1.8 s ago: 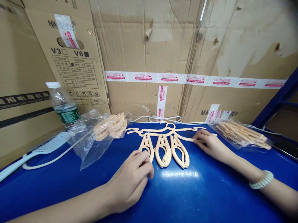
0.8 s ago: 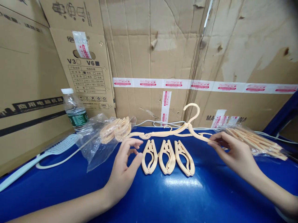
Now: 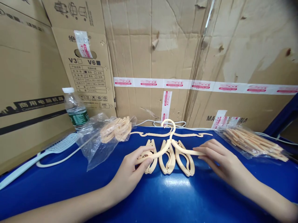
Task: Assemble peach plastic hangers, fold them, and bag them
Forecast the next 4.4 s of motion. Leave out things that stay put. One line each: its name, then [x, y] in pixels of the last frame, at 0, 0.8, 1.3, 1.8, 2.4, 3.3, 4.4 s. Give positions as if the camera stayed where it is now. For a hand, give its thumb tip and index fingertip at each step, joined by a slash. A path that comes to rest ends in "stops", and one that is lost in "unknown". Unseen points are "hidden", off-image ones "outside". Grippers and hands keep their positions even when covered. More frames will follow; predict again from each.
peach folding plastic hanger: [169, 142] [168, 141] [172, 149] [176, 171] [171, 171] [176, 170] [177, 170]
left hand: [152, 157]/[156, 150] [152, 155]/[156, 150] [154, 157]/[152, 153] [156, 164]/[154, 154] [159, 167]/[157, 154] [159, 188]/[173, 171] [159, 198]/[173, 170]
right hand: [202, 157]/[193, 152] [204, 150]/[200, 138] [205, 147]/[199, 143] [204, 149]/[205, 143] [196, 187]/[180, 171] [199, 199]/[181, 170] [202, 203]/[182, 175]

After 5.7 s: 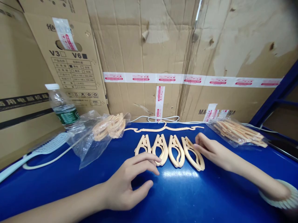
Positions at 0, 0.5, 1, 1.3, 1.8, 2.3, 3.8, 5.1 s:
peach folding plastic hanger: [165, 128] [165, 128] [165, 128] [165, 128] [168, 129] [171, 127] [162, 131] [161, 132]
left hand: [149, 182]/[159, 178] [150, 179]/[160, 179] [150, 179]/[158, 180] [153, 197]/[163, 203] [152, 195]/[161, 204] [153, 190]/[164, 197] [143, 148]/[146, 140] [142, 146]/[144, 138]
right hand: [194, 143]/[199, 148] [192, 138]/[187, 129] [192, 138]/[188, 128] [191, 138]/[188, 129] [193, 136]/[190, 132] [195, 134]/[195, 136] [198, 138]/[195, 137] [198, 142]/[189, 132]

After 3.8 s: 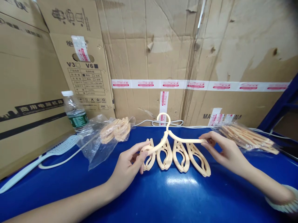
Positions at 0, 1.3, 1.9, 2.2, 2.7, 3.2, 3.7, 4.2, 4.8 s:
peach folding plastic hanger: [167, 134] [166, 136] [175, 154] [178, 171] [172, 176] [173, 166] [175, 165] [177, 170] [214, 151]
left hand: [148, 151]/[151, 144] [148, 150]/[149, 142] [153, 156]/[153, 151] [161, 162]/[157, 156] [162, 164]/[158, 156] [166, 183]/[170, 163] [164, 173]/[169, 159] [166, 180]/[174, 166] [165, 188]/[171, 173]
right hand: [203, 142]/[200, 142] [202, 146]/[194, 136] [203, 141]/[197, 137] [194, 150]/[196, 143] [188, 192]/[173, 174] [191, 194]/[174, 163] [190, 185]/[178, 171] [192, 194]/[173, 171] [205, 141]/[201, 142]

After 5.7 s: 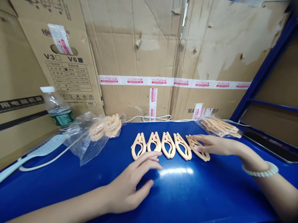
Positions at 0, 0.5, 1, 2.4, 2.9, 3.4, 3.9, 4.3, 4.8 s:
peach folding plastic hanger: [183, 146] [181, 146] [170, 133] [167, 126] stops
peach folding plastic hanger: [198, 148] [196, 145] [183, 133] [178, 127] stops
peach folding plastic hanger: [168, 145] [167, 147] [159, 133] [157, 126] stops
peach folding plastic hanger: [154, 144] [153, 145] [147, 133] [146, 127] stops
peach folding plastic hanger: [138, 146] [137, 144] [135, 134] [136, 127] stops
clear plastic bag: [89, 139] [89, 139] [89, 139] [138, 138] [168, 165] [163, 179] [161, 183] [160, 174] [163, 168]
left hand: [147, 181]/[162, 172] [152, 181]/[159, 160] [152, 161]/[149, 139] [149, 156]/[149, 158] [152, 159]/[161, 151] [145, 146]/[148, 140] [145, 144]/[143, 136] [144, 140]/[142, 142] [141, 137]/[138, 139]
right hand: [193, 149]/[185, 138] [178, 180]/[171, 150] [162, 154]/[159, 137] [173, 127]/[168, 124] [165, 138]/[166, 132] [162, 193]/[146, 173] [176, 144]/[180, 145] [169, 132]/[172, 137] [172, 125]/[170, 132]

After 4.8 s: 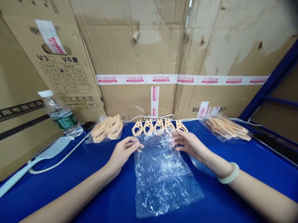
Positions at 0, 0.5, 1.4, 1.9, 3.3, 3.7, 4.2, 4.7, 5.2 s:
peach folding plastic hanger: [181, 127] [181, 127] [185, 129] [196, 136] [173, 180] [168, 168] [164, 151] [165, 147] [165, 142]
clear plastic bag: [164, 173] [163, 172] [160, 159] [161, 159] [162, 158] [159, 154] [158, 156] [159, 159] [157, 159]
left hand: [142, 143]/[138, 144] [135, 137]/[134, 145] [147, 168]/[153, 173] [147, 171]/[157, 174] [149, 180]/[163, 162] [148, 182]/[165, 161] [148, 183]/[165, 160] [148, 184]/[166, 164] [149, 185]/[168, 166]
right hand: [174, 130]/[172, 136] [169, 137]/[170, 139] [192, 130]/[179, 128] [204, 135]/[202, 138] [176, 202]/[178, 205] [174, 188]/[165, 185] [169, 172]/[162, 164] [167, 161]/[163, 156] [170, 158]/[163, 150]

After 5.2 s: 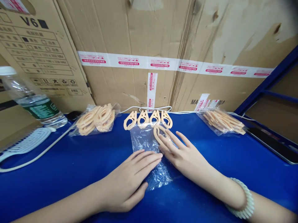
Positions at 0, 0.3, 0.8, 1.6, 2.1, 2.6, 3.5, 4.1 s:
peach folding plastic hanger: [166, 120] [166, 120] [166, 121] [195, 138] [161, 171] [142, 140] stops
peach folding plastic hanger: [155, 118] [155, 118] [155, 118] [155, 118] [155, 118] [155, 118] [171, 120] [173, 174]
clear plastic bag: [153, 154] [154, 155] [159, 159] [158, 159] [154, 158] [154, 154] [161, 160] [158, 158]
left hand: [142, 183]/[165, 163] [143, 183]/[165, 163] [143, 186]/[165, 165] [145, 182]/[161, 159] [145, 174]/[159, 152] [144, 179]/[159, 155] [142, 179]/[160, 158] [145, 174]/[160, 154]
right hand: [166, 153]/[159, 145] [166, 151]/[161, 147] [175, 123]/[165, 119] [213, 141]/[204, 139] [171, 194]/[172, 196] [151, 166]/[149, 165] [181, 122]/[173, 120] [190, 206]/[184, 212]

